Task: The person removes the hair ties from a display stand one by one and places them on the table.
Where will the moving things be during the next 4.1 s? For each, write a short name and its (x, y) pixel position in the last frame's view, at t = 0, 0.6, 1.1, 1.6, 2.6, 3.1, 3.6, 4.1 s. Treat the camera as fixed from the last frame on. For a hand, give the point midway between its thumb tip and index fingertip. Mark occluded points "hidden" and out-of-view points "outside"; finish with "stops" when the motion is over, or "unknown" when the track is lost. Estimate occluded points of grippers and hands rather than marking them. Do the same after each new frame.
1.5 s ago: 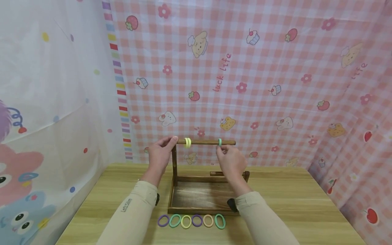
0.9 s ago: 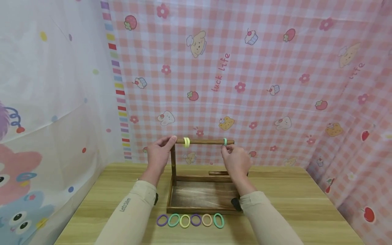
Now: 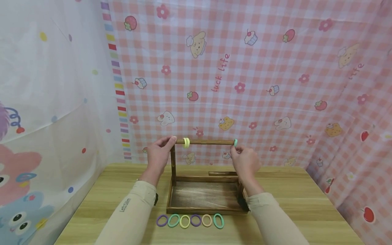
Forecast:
mint green hair tie: (236, 143) (243, 148) (244, 162) (240, 191) (231, 218) (229, 219) stops
right hand: (230, 146) (238, 151) (242, 165) (242, 194) (234, 220) (233, 222) (233, 220) (232, 217)

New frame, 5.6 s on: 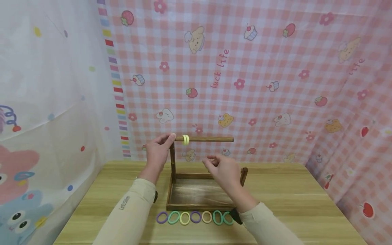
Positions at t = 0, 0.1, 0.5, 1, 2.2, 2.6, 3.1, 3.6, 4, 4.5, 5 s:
yellow hair tie: (187, 140) (187, 140) (187, 140) (188, 140) (191, 138) (195, 140) (207, 140) (219, 140) (226, 140) (240, 143) (242, 154)
right hand: (203, 157) (199, 155) (188, 144) (186, 142) (188, 141) (191, 143) (204, 144) (216, 144) (223, 145) (237, 149) (240, 159)

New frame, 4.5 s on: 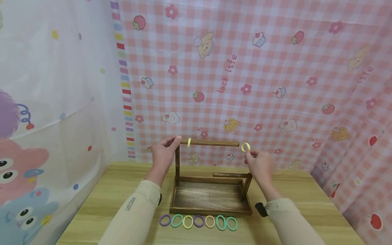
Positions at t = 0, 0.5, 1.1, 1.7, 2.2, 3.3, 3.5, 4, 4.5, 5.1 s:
yellow hair tie: (246, 147) (247, 159) (246, 177) (247, 188) (246, 201) (245, 224) stops
right hand: (243, 153) (246, 164) (246, 182) (248, 193) (247, 204) (247, 226) (248, 226) (246, 226) (244, 223) (244, 223)

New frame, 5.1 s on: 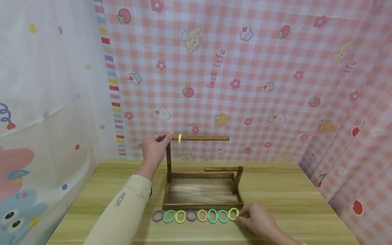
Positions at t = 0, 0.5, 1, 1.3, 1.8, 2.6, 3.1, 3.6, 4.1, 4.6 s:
right hand: (235, 215) (236, 213) (235, 213) (234, 212) (228, 204) (211, 167) (200, 146) (182, 145) (177, 142) (178, 142)

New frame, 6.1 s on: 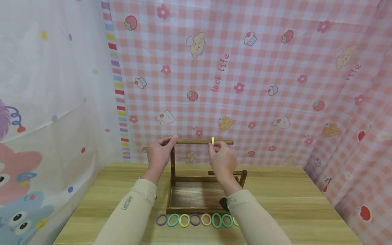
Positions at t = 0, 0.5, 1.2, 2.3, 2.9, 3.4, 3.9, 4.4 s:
yellow hair tie: (213, 141) (221, 141) (230, 141) (250, 153) (254, 185) (252, 208) (250, 219) (250, 218)
right hand: (210, 143) (217, 143) (227, 144) (245, 156) (250, 186) (249, 207) (247, 215) (248, 217)

